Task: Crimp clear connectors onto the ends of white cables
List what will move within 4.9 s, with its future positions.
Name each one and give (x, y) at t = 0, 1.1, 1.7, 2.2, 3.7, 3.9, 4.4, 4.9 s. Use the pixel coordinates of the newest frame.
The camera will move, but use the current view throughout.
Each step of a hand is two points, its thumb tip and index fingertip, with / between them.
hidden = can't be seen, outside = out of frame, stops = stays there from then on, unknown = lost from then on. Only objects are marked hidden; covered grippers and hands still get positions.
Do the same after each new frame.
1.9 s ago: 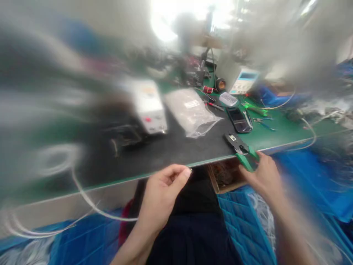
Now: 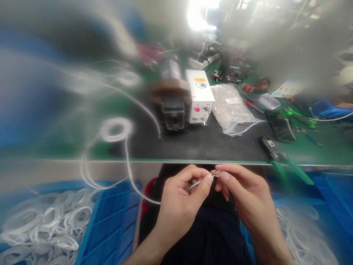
clear connector: (217, 174) (213, 180) (211, 185) (208, 183) (170, 152) (174, 144) (175, 131) (176, 129)
coiled white cable: (117, 131) (114, 131) (111, 131) (111, 132) (105, 132) (106, 132) (111, 131) (111, 131)
left hand: (211, 177)/(212, 183) (211, 186)/(211, 191) (209, 191)/(213, 186) (204, 189)/(199, 187) (167, 153)/(169, 148) (163, 153)/(161, 143) (168, 165)/(167, 159) (169, 166)/(168, 160)
right hand: (221, 177)/(216, 169) (217, 188)/(211, 175) (216, 193)/(211, 184) (211, 188)/(206, 181) (170, 165)/(172, 170) (173, 155)/(176, 162) (175, 139)/(177, 146) (175, 135)/(176, 144)

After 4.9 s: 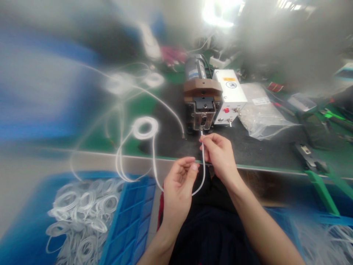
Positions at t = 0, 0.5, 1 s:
left hand: (196, 166)/(192, 160) (195, 167)/(191, 161) (187, 165)/(185, 160)

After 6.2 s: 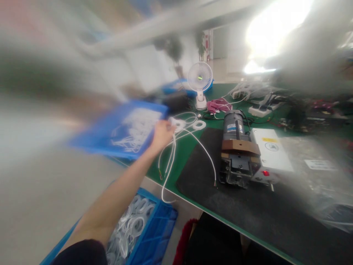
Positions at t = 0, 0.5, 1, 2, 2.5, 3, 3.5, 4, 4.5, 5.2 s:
coiled white cable: (175, 126) (174, 110) (193, 162) (205, 183) (205, 184) stops
left hand: (175, 127)/(172, 126) (177, 126)/(171, 121) (191, 171)/(190, 162) outside outside outside outside outside outside outside

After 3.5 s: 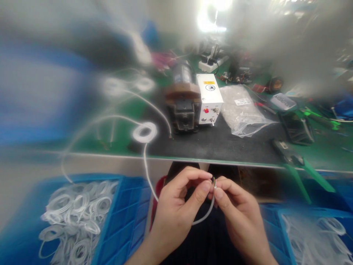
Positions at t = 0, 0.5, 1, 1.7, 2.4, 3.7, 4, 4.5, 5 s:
left hand: (207, 186)/(210, 181) (207, 188)/(210, 180) (209, 185)/(209, 182) (207, 189)/(214, 180) (205, 188)/(209, 183) (201, 188)/(206, 178) (200, 189)/(205, 185) (202, 192)/(204, 186) (201, 190)/(203, 188)
right hand: (214, 193)/(210, 195) (213, 193)/(209, 197) (213, 194)/(211, 202) (211, 193)/(208, 199) (207, 196)/(208, 197) (205, 196)/(210, 201) (204, 194)/(208, 200) (208, 193)/(211, 200) (207, 191)/(211, 196)

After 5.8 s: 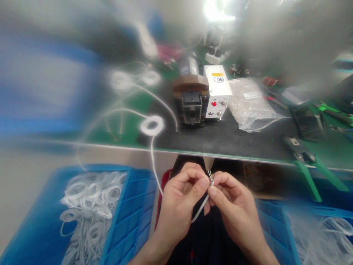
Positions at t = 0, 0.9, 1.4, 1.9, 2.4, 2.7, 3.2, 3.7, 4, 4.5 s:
left hand: (204, 183)/(206, 184) (212, 190)/(215, 186) (206, 188)/(212, 183) (208, 185)/(214, 180) (208, 185)/(213, 179) (207, 184)/(213, 179) (206, 187)/(212, 180) (211, 189)/(217, 186) (211, 188)/(216, 188) (211, 186)/(214, 187)
right hand: (209, 192)/(210, 189) (213, 188)/(217, 191) (227, 186)/(218, 174) (225, 187)/(215, 178) (226, 190)/(218, 180) (228, 190)/(218, 178) (226, 190)/(219, 179) (221, 186)/(224, 185) (219, 185)/(218, 182) (221, 187)/(220, 186)

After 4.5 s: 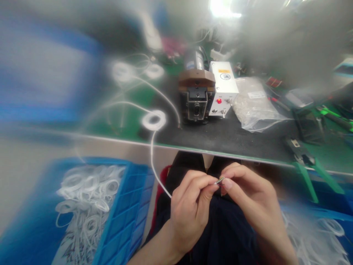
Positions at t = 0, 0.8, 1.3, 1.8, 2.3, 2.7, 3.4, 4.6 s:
left hand: (213, 183)/(217, 184) (213, 183)/(217, 181) (209, 181)/(212, 180) (207, 182)/(210, 184) (211, 184)/(214, 184) (210, 186)/(214, 187) (211, 184)/(212, 188) (216, 187)/(218, 191)
right hand: (223, 184)/(223, 183) (222, 184)/(224, 187) (216, 189)/(218, 191) (213, 186)/(215, 192) (220, 182)/(221, 185) (220, 183)/(221, 183) (221, 185)/(222, 188) (221, 184)/(220, 180)

